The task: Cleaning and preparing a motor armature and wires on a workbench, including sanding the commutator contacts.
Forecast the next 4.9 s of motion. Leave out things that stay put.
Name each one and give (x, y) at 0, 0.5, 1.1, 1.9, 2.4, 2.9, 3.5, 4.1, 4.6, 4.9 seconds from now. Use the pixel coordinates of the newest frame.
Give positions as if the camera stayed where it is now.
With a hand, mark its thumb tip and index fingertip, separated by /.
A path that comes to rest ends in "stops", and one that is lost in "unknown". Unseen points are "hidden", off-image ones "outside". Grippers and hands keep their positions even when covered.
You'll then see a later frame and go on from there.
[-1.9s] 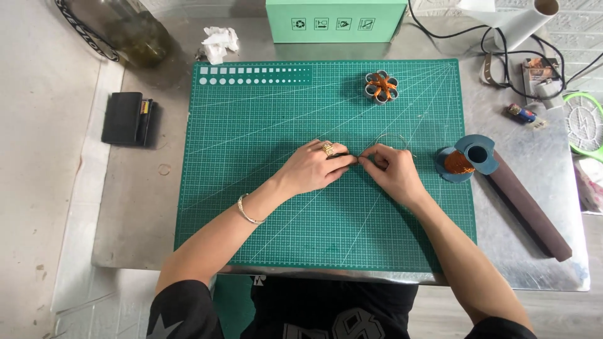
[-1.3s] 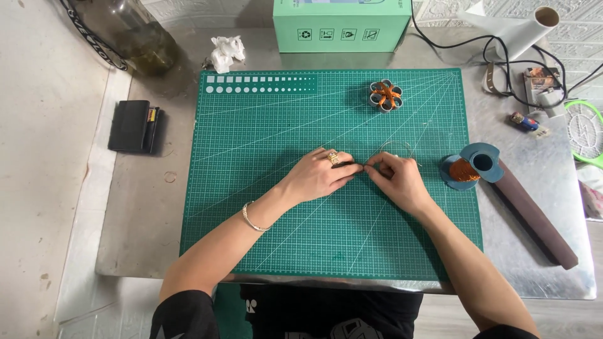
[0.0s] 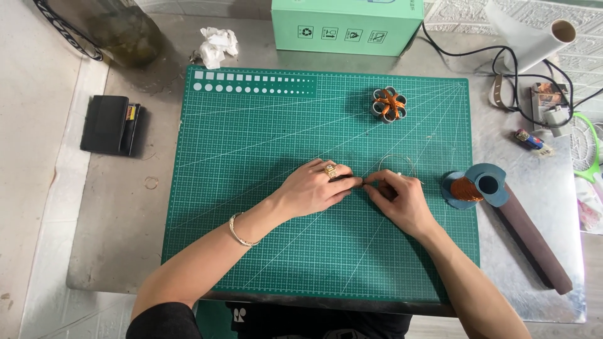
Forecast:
thin copper wire: (384, 158) (384, 160) (379, 175) (380, 183) (378, 184) (377, 183) (375, 183) (366, 190) stops
left hand: (348, 192)/(355, 184) (349, 192)/(354, 180) (356, 193)/(358, 190) (354, 197)/(355, 190) (355, 200)/(356, 199) (352, 197)/(353, 195) (354, 199)/(357, 198) (346, 184)/(346, 182) (354, 202)/(360, 195) (351, 197)/(354, 195)
right hand: (369, 189)/(367, 182) (371, 188)/(369, 183) (364, 193)/(362, 189) (368, 197)/(365, 194) (361, 203)/(358, 202) (362, 200)/(359, 199) (360, 202)/(356, 201) (365, 196)/(362, 198) (361, 201)/(356, 202) (362, 201)/(357, 203)

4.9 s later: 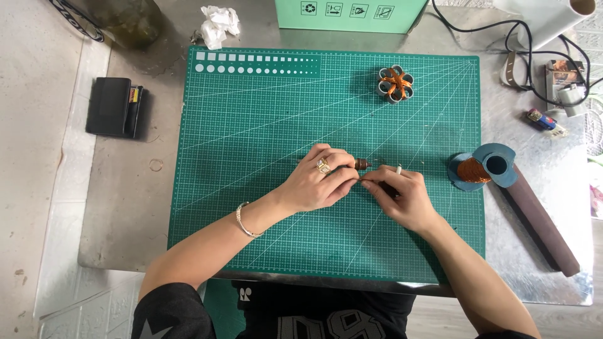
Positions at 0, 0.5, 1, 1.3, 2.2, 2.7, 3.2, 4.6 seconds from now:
thin copper wire: (371, 169) (371, 169) (372, 164) (370, 165) (371, 161) (367, 165) (352, 132) (374, 169)
left hand: (353, 178)/(357, 175) (353, 174)/(357, 174) (348, 166)/(349, 166) (354, 173)/(354, 176) (348, 171)/(348, 174) (341, 166)/(344, 169) (282, 115)/(285, 117) (356, 170)/(361, 173)
right hand: (365, 181)/(360, 183) (364, 182)/(360, 183) (365, 177)/(363, 176) (361, 181)/(358, 180) (363, 176)/(360, 176) (367, 175)/(361, 177) (415, 150)/(409, 151) (383, 171)/(384, 172)

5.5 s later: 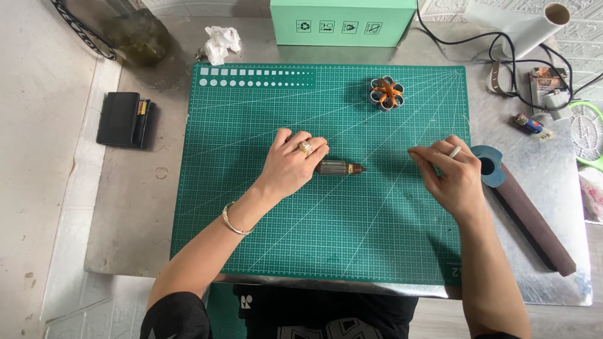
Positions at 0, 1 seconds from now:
thin copper wire: (369, 147) (356, 164)
left hand: (316, 145)/(325, 149) (351, 179)/(354, 174)
right hand: (413, 151)/(411, 153) (363, 184)/(360, 178)

